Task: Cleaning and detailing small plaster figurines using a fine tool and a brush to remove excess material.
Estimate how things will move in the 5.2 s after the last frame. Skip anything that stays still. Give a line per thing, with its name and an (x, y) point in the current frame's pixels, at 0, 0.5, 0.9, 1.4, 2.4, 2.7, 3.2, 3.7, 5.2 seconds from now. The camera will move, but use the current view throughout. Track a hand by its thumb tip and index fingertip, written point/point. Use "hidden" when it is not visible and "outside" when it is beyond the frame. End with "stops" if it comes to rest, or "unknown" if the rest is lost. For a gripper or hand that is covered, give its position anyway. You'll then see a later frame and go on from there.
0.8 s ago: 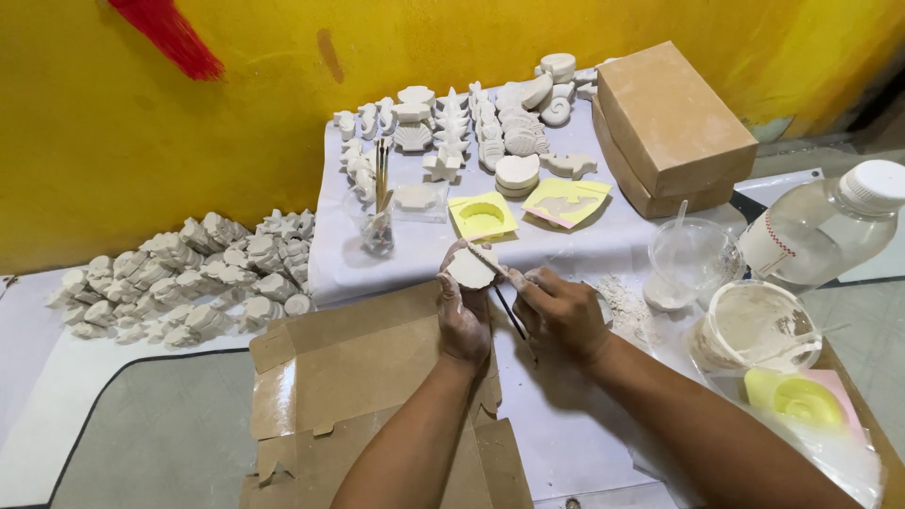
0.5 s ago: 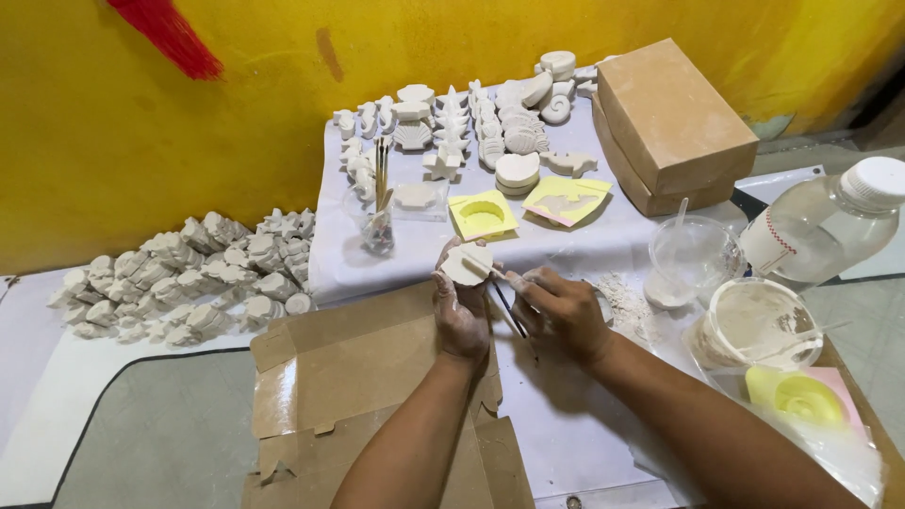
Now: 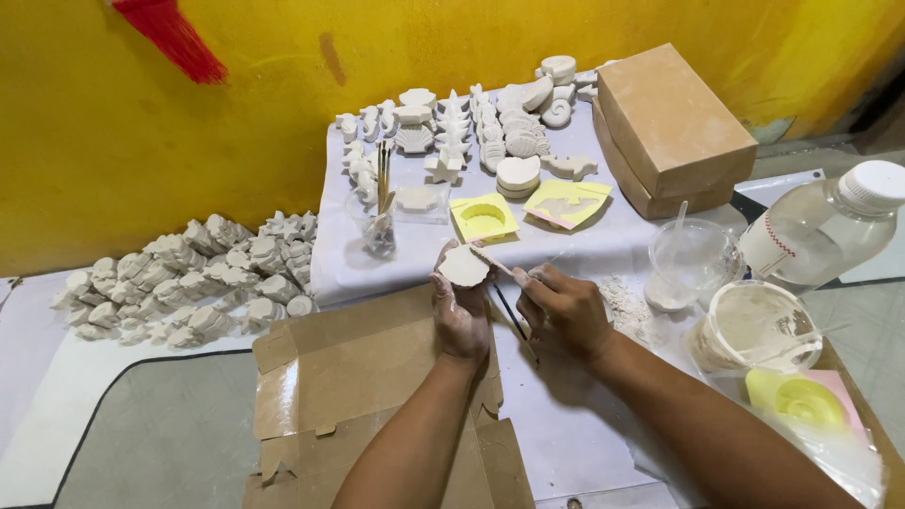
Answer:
white plaster fish-shaped figurine: (464, 266) (469, 266) (468, 267) (467, 265) (462, 265) (475, 263) (496, 274) stops
flat plaster-coated scraping tool: (498, 266) (487, 274) (493, 265) (483, 286) (471, 295) (513, 249) (507, 246) (505, 249) (494, 274)
left hand: (431, 274)/(451, 240) (435, 277)/(458, 241) (434, 274)/(454, 239) (433, 277)/(454, 243) (429, 277)/(449, 244) (449, 278)/(451, 243) (486, 292)/(475, 246) (495, 301)/(470, 244) (496, 301)/(463, 242)
right hand: (522, 283)/(522, 290) (512, 293)/(514, 306) (514, 286)/(515, 292) (507, 307)/(510, 315) (503, 313)/(500, 319) (535, 268)/(532, 260) (537, 253)/(532, 245) (532, 255)/(529, 250) (515, 278)/(513, 277)

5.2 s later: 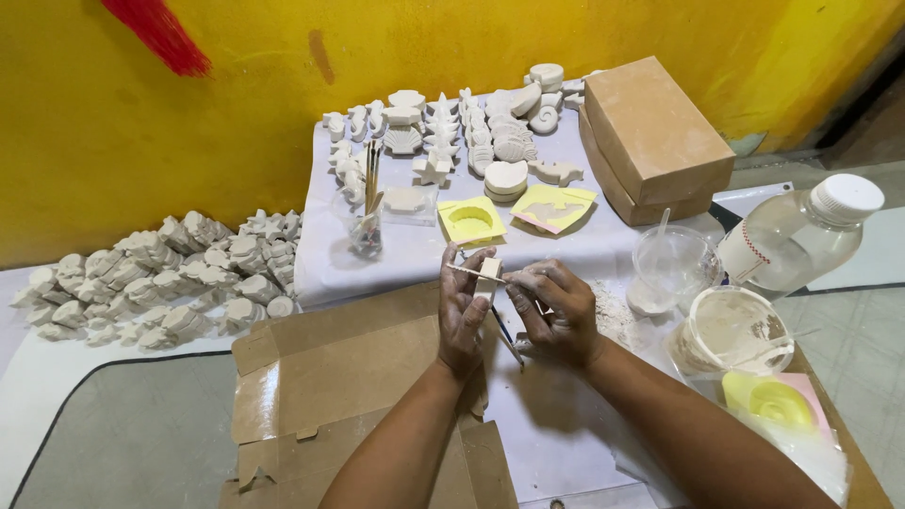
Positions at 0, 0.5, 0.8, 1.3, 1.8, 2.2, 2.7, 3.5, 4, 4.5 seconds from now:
white plaster fish-shaped figurine: (486, 279) (475, 278) (448, 273) (452, 274) (466, 283) (466, 285) (469, 285) (474, 285) (460, 282) (465, 286)
flat plaster-coated scraping tool: (484, 276) (524, 244) (518, 301) (520, 311) (520, 311) (520, 311) (520, 311) (520, 311) (520, 311) hidden
left hand: (484, 304)/(452, 244) (460, 294)/(443, 243) (419, 284)/(435, 246) (419, 276)/(452, 244) (440, 289)/(468, 250) (448, 294)/(463, 245) (451, 298)/(455, 246) (443, 284)/(476, 255) (424, 271)/(466, 254) (434, 274)/(468, 270)
right hand: (504, 281)/(502, 279) (550, 251)/(543, 263) (547, 272)/(553, 286) (516, 268)/(537, 280) (523, 274)/(504, 260) (493, 314)/(477, 263) (505, 314)/(488, 277) (527, 269)/(515, 261) (531, 261)/(548, 290) (512, 289)/(515, 250)

